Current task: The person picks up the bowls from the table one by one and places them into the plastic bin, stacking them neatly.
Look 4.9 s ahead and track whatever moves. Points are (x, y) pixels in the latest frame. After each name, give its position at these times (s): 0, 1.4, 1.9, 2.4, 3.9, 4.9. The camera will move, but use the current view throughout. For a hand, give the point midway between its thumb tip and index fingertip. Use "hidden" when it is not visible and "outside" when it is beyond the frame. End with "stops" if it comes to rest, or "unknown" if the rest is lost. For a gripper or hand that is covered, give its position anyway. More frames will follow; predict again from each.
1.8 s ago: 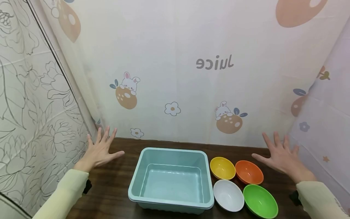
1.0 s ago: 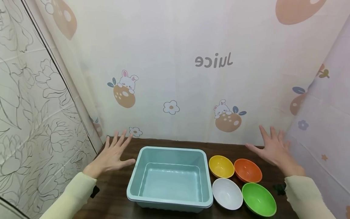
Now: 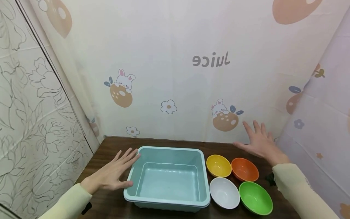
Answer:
right hand: (246, 132) (224, 151) (218, 157) (213, 161) (213, 167) (212, 170)

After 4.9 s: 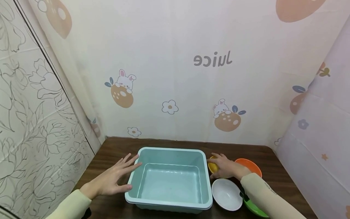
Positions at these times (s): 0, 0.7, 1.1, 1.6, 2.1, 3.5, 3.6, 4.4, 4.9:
yellow bowl: (220, 167) (220, 162) (221, 158) (219, 148) (215, 143) (189, 147) (187, 148) (174, 158) (167, 164)
right hand: (214, 171) (215, 167) (215, 161) (213, 149) (208, 146) (183, 154) (182, 155) (168, 166) (160, 173)

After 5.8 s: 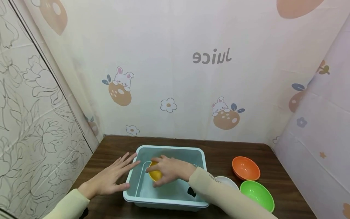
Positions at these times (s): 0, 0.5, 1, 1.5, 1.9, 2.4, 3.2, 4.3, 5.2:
yellow bowl: (161, 171) (159, 174) stops
right hand: (154, 181) (152, 185) (151, 191) (150, 189) (150, 187) (150, 187) (150, 188) (152, 179) (181, 174)

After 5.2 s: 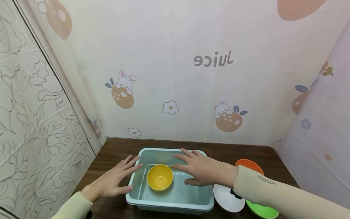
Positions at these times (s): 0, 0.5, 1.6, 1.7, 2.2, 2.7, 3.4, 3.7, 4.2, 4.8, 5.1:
right hand: (183, 177) (197, 171) (227, 157) (229, 157) (237, 155) (242, 159) (241, 166) (242, 169) stops

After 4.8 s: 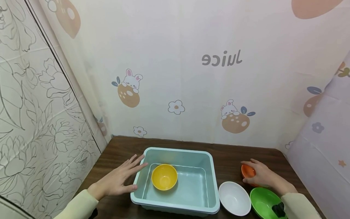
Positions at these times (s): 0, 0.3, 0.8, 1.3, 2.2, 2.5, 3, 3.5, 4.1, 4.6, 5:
orange bowl: (255, 174) (255, 174) (254, 173) (254, 171) (252, 165) (250, 162) (248, 157) (245, 153) (239, 150) (233, 149) (225, 148)
right hand: (249, 172) (248, 173) (248, 173) (248, 171) (245, 165) unknown

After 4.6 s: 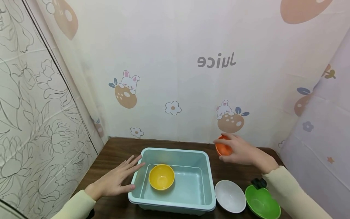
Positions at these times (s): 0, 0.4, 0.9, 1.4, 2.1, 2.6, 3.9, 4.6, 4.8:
orange bowl: (228, 147) (220, 146) (212, 147) (201, 149) (184, 157) (176, 160) (167, 170) (165, 171) (164, 172)
right hand: (222, 151) (215, 151) (207, 151) (195, 155) (177, 164) (171, 169) (161, 180) (159, 182) (158, 184)

